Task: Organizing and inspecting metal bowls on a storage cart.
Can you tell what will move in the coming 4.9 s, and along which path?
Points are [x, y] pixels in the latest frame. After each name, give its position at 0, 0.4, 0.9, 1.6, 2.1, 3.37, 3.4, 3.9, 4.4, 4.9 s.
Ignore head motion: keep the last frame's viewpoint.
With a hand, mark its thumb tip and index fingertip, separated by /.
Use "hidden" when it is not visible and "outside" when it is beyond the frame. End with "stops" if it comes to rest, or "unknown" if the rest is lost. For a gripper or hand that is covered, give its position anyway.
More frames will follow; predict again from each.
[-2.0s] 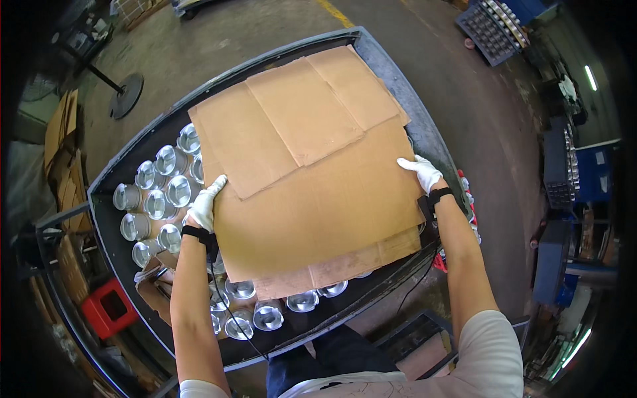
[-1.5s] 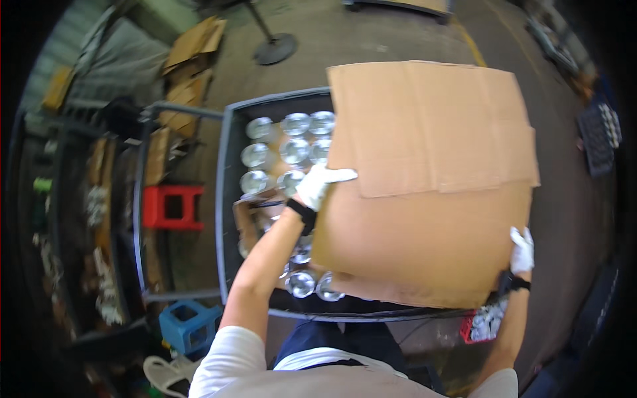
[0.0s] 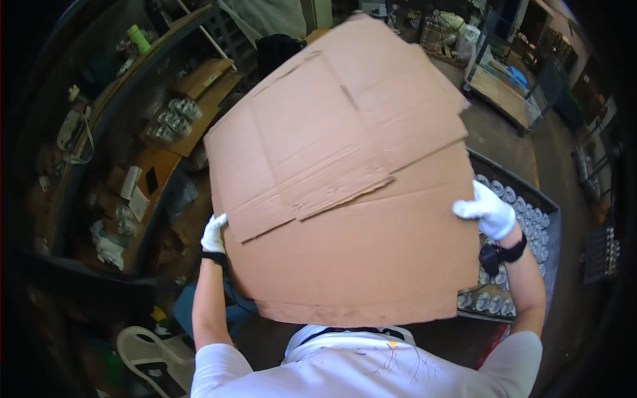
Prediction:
stack of flat cardboard sheets: [343, 184] [299, 186] [348, 151] [397, 205] [401, 211] [419, 179] [418, 173] [404, 105] [341, 64] [330, 54]
left hand: [226, 217]/[224, 208] [193, 200]/[193, 196] [251, 100]/[257, 99] [386, 103]/[384, 109] [392, 108]/[391, 112] [357, 77]/[364, 81] [355, 74]/[363, 77] [334, 31]/[340, 33] [272, 25]/[277, 25] [282, 23]/[285, 23]
right hand: [458, 210]/[443, 181] [363, 179]/[353, 167] [385, 191]/[388, 181] [404, 269]/[409, 261] [338, 291]/[364, 289] [355, 241]/[375, 245] [360, 235]/[380, 238] [397, 95]/[411, 101] [376, 25]/[379, 25] [371, 22]/[373, 21]

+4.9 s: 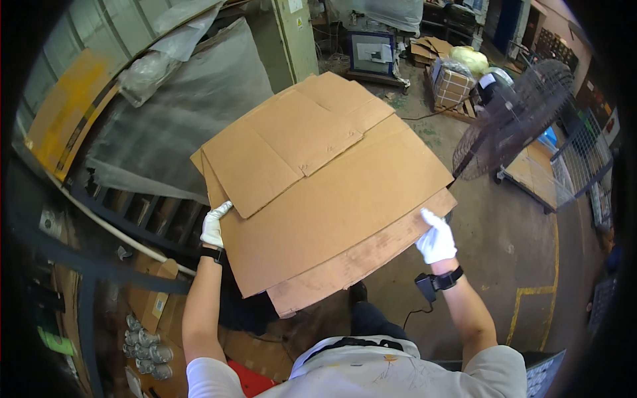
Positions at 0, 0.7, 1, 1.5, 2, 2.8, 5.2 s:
stack of flat cardboard sheets: [323, 189] [322, 146] stops
left hand: [226, 203]/[232, 197] [262, 168]/[260, 178] [339, 193]/[336, 188] [398, 359]/[405, 353] outside outside unknown
right hand: [426, 214]/[426, 199] [385, 149]/[387, 147] [416, 262]/[410, 259] outside unknown

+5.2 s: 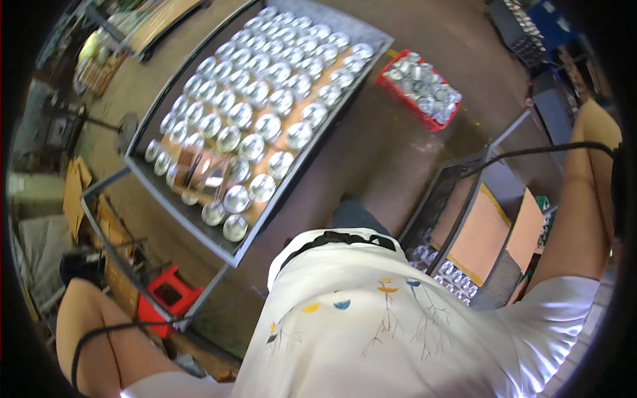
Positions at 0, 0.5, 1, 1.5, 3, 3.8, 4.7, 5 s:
bowl-like metal piston: [362, 51] [362, 51] [362, 51] [362, 51] [362, 51] [356, 65] [346, 43] [342, 47]

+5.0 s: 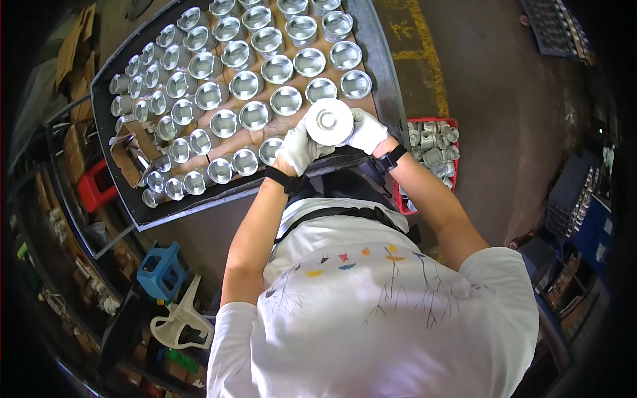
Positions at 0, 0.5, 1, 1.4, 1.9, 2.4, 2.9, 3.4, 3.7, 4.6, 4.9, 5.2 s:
bowl-like metal piston: [329, 122] [323, 135] [316, 114] [319, 116] [320, 118] [323, 114] [330, 117] [301, 143] [257, 161] [177, 264] [177, 258] [177, 257]
left hand: [314, 122]/[324, 113] [306, 106]/[322, 109] [301, 107]/[322, 101] [299, 114]/[330, 110] [302, 116]/[328, 109] [301, 108]/[328, 102] [312, 115]/[344, 119] [292, 141]/[287, 121] [235, 157]/[241, 140] [166, 251]/[166, 253] [166, 244]/[166, 245] [164, 244]/[166, 244]
right hand: [332, 134]/[328, 122] [331, 112]/[324, 118] [331, 85]/[315, 89] [321, 100]/[309, 103] [327, 95]/[313, 97] [337, 84]/[321, 88] [337, 96]/[325, 100] [290, 123]/[278, 127] [242, 136]/[240, 143] [151, 157]/[156, 149] [137, 159]/[143, 151] [146, 159]/[148, 151]

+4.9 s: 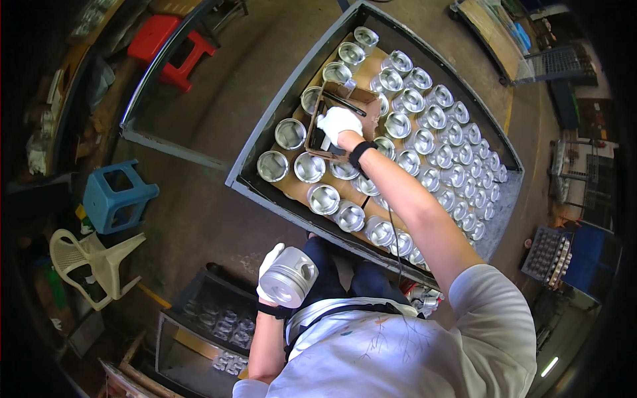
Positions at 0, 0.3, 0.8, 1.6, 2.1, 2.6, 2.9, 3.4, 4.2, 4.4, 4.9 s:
bowl-like metal piston: [289, 278] [292, 277] [287, 280] [368, 273] [433, 330] [458, 286] [464, 288] [459, 277] [464, 291] [464, 311] [422, 332]
black marker pen: hidden hidden hidden [389, 209] [460, 303] [483, 321] [484, 320] [487, 309] [493, 303] [480, 307] [471, 313]
left hand: [277, 246]/[288, 253] [278, 246]/[289, 251] [271, 253]/[280, 250] [385, 206]/[398, 232] [459, 308]/[455, 308] [465, 273]/[470, 279] [474, 270]/[477, 282] [467, 262]/[470, 265] [478, 270]/[477, 286] [476, 288]/[472, 305] [448, 291]/[447, 290]
right hand: [319, 120]/[328, 121] [313, 127]/[320, 123] [327, 116]/[329, 119] [404, 214]/[402, 202] [464, 300]/[466, 297] [481, 329]/[483, 327] [480, 328]/[485, 323] [482, 319]/[489, 311] [487, 311]/[486, 309] [475, 315]/[469, 315] [426, 332]/[424, 330]

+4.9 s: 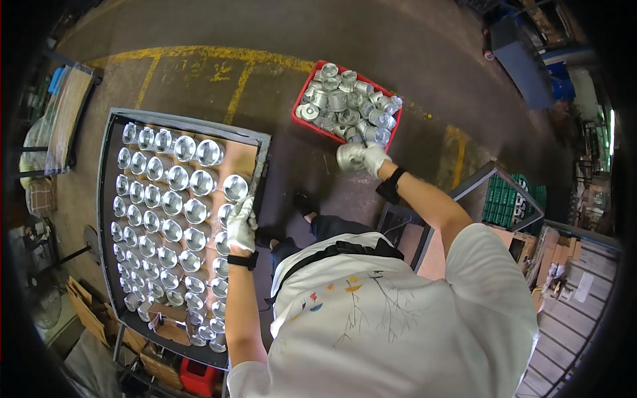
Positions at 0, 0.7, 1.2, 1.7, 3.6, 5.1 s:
black marker pen: [248, 188] [275, 185] [224, 243] hidden hidden hidden
bowl-like metal piston: [235, 187] [235, 187] [235, 187] [235, 187] [223, 192] [197, 189]
left hand: [247, 203]/[249, 199] [227, 199]/[238, 198] [211, 241]/[215, 232] [181, 324]/[184, 321] [178, 210]/[195, 195] [171, 214]/[180, 191]
right hand: [351, 153]/[352, 148] [283, 193]/[287, 184] [232, 245]/[234, 236] [191, 294]/[190, 289] [197, 190]/[199, 194] [166, 174]/[166, 187]

